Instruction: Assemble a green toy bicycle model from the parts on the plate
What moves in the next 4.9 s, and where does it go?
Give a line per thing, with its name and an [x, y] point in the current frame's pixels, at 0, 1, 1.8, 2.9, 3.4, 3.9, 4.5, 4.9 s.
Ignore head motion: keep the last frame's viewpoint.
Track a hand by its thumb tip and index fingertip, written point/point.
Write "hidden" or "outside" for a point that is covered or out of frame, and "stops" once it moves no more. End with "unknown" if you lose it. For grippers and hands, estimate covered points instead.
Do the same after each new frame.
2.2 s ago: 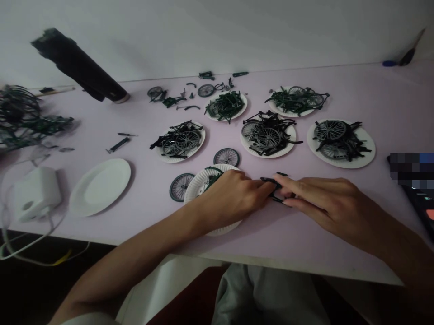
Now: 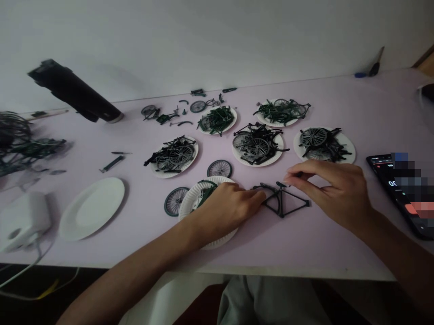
left hand: [253, 198]/[256, 204] [254, 198]/[257, 202] [256, 199]/[256, 203] [262, 201]/[256, 204] [256, 199]/[256, 203] [260, 201]/[256, 205] stops
right hand: [287, 179]/[291, 178] [279, 181]/[280, 179] [280, 182]/[279, 179] [280, 184]/[286, 187] [288, 179]/[274, 165] [283, 183]/[273, 168] [285, 182]/[290, 187] [292, 187]/[274, 173]

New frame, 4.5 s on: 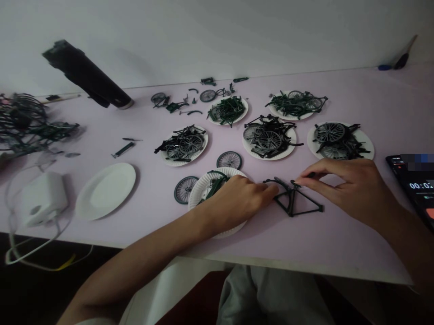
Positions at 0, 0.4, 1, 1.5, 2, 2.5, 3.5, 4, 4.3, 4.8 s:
right hand: [301, 177]/[305, 183] [307, 183]/[289, 167] [303, 182]/[291, 165] [307, 182]/[288, 163] [300, 181]/[291, 165] [301, 182]/[301, 181] [304, 179]/[295, 179] [300, 179]/[302, 184] [301, 182]/[287, 164] [301, 180]/[299, 184]

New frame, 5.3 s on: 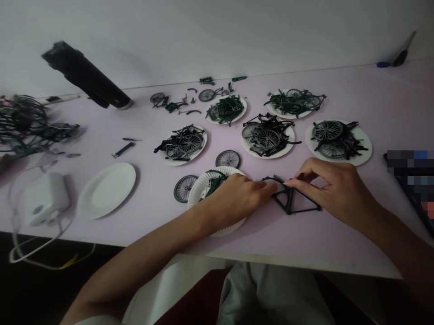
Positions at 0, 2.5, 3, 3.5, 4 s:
small black screwdriver: [301, 177] [306, 201] [305, 191] [316, 174] [309, 188]
small gray chainwheel: hidden hidden hidden [273, 165] [284, 184]
right hand: [289, 182]/[303, 184] [295, 206]/[297, 205] [298, 197]/[305, 200] [294, 169]/[295, 162] [286, 190]/[282, 183]

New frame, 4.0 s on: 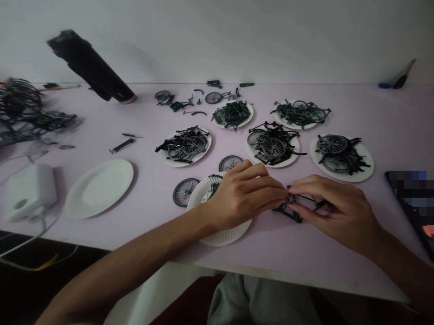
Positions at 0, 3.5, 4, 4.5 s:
dark green toy bicycle frame: [293, 206] [294, 205] [293, 202] [292, 197]
small black screwdriver: [317, 204] hidden [320, 213] [320, 210]
small gray chainwheel: [291, 198] hidden [298, 218] [296, 213]
left hand: [287, 202]/[286, 195] [274, 208]/[273, 202] [274, 204]/[267, 205] [274, 200]/[274, 200]

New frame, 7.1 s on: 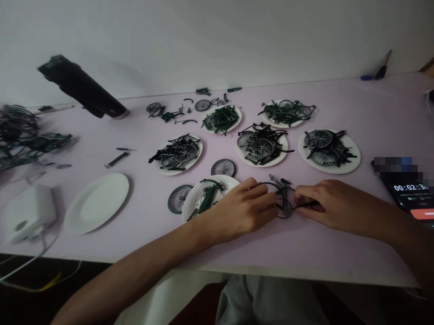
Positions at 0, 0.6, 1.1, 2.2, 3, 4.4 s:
small gray chainwheel: [287, 210] [291, 215] [295, 214] [299, 214] [296, 205] [294, 207]
left hand: [273, 209]/[272, 211] [267, 206]/[269, 206] [267, 204]/[271, 207] [267, 201]/[276, 203] [255, 187]/[257, 187] [266, 200]/[268, 203]
right hand: [301, 209]/[303, 211] [313, 211]/[305, 212] [307, 211]/[307, 212] [310, 212]/[306, 214] [309, 199]/[300, 201] [300, 210]/[293, 208]

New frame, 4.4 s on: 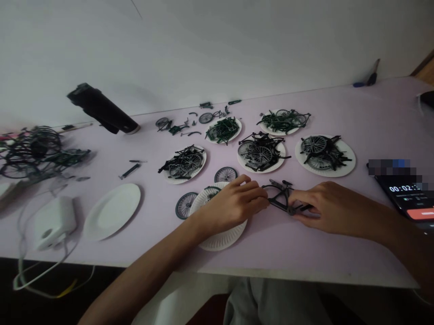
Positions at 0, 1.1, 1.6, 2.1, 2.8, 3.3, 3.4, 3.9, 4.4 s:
small black screwdriver: [304, 209] [303, 209] [302, 202] [301, 199] [300, 198] [300, 198] [302, 195] [317, 192] [299, 205]
green toy chain guard: [211, 204] [211, 204] [211, 206] [223, 211] [222, 213] [208, 198] [216, 188] [295, 184] [280, 204]
left hand: [265, 204]/[267, 207] [221, 174]/[223, 171] [206, 208]/[205, 210] [220, 205]/[211, 206] [226, 215]/[227, 201] [212, 202]/[212, 199] [224, 198]/[221, 195] [281, 187]/[282, 182] [278, 242]/[282, 240]
right hand: [297, 213]/[292, 211] [303, 209]/[291, 207] [300, 201]/[289, 203] [293, 199]/[287, 194] [293, 201]/[289, 194] [295, 199]/[288, 195] [293, 199]/[288, 194] [297, 190]/[294, 183] [283, 209]/[286, 200]

